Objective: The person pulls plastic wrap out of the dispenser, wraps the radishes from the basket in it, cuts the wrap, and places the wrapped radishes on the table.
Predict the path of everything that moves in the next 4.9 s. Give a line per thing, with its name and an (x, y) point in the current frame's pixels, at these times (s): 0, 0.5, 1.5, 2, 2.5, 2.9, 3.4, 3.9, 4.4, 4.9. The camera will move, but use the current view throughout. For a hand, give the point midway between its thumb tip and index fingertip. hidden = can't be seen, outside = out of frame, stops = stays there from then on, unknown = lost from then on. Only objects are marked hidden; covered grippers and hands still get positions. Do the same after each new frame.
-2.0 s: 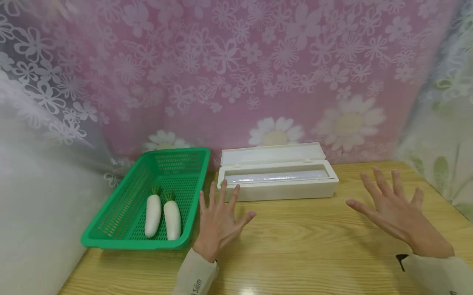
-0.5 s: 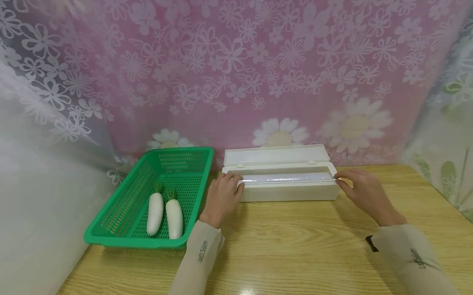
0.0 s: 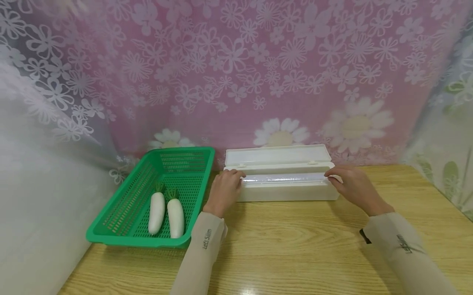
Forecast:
clear plastic wrap: (283, 179) (282, 179) (281, 178) (281, 178) (276, 179) (269, 178) (269, 178) (271, 178) (272, 176) (277, 175)
right hand: (330, 179) (325, 181) (325, 179) (322, 178) (293, 175) (279, 177) (279, 171) (279, 173) (289, 170) (314, 175)

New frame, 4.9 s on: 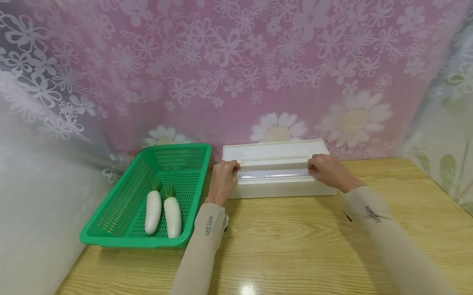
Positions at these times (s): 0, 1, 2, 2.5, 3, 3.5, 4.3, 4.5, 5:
clear plastic wrap: (275, 171) (278, 170) (280, 165) (281, 160) (281, 156) (282, 151) (284, 142) (284, 140) (285, 138)
left hand: (243, 168) (244, 168) (241, 158) (240, 151) (237, 141) (236, 132) (232, 115) (231, 111) (229, 107)
right hand: (312, 171) (324, 164) (331, 153) (335, 144) (339, 134) (343, 122) (351, 101) (354, 97) (360, 92)

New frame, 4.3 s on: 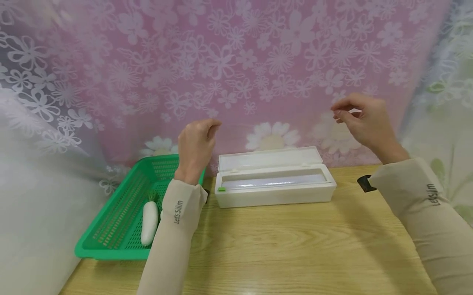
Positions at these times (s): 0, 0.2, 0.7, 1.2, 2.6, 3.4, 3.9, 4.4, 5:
clear plastic wrap: (276, 150) (276, 148) (276, 146) (280, 163) (284, 230) (282, 231) stops
left hand: (225, 125) (224, 121) (222, 117) (224, 158) (238, 280) (238, 283) (236, 291) (237, 292) (219, 248)
right hand: (337, 110) (340, 106) (344, 101) (363, 137) (358, 276) (349, 282) (355, 289) (344, 258) (337, 263)

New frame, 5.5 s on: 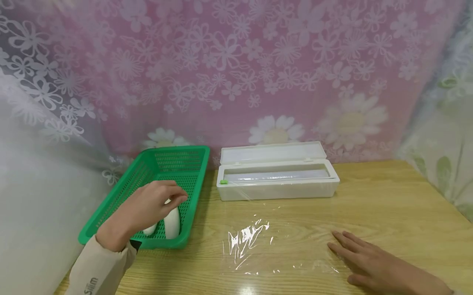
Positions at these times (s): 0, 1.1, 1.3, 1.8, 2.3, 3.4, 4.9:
white radish with green stalks: (171, 220) (171, 220) (171, 220) (171, 220) (171, 218) (168, 186) (228, 194)
left hand: (193, 200) (181, 190) (180, 192) (179, 198) (185, 207) (177, 178) (236, 188)

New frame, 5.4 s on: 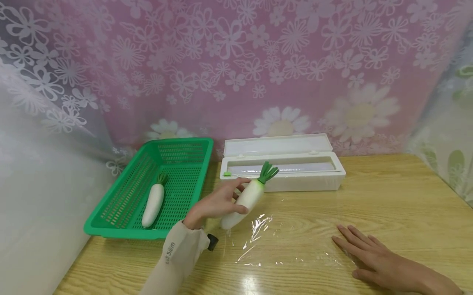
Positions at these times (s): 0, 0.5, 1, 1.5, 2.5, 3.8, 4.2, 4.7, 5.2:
white radish with green stalks: (246, 201) (263, 213) (276, 223) (284, 234) (288, 226) (287, 230) stops
left hand: (255, 196) (274, 209) (286, 221) (292, 233) (291, 223) (289, 230) (291, 232) (283, 227) (256, 236)
right hand: (345, 252) (345, 252) (345, 252) (345, 251) (345, 251) (346, 248) (351, 249) (352, 246) (354, 260)

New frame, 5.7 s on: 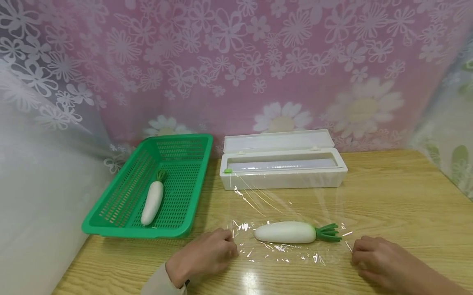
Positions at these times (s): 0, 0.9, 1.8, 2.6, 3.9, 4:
clear plastic wrap: (287, 218) (287, 216) (288, 215) (287, 208) stops
left hand: (236, 258) (239, 252) (235, 252) (238, 226) stops
right hand: (354, 269) (354, 260) (362, 260) (359, 225) (347, 228) (347, 228)

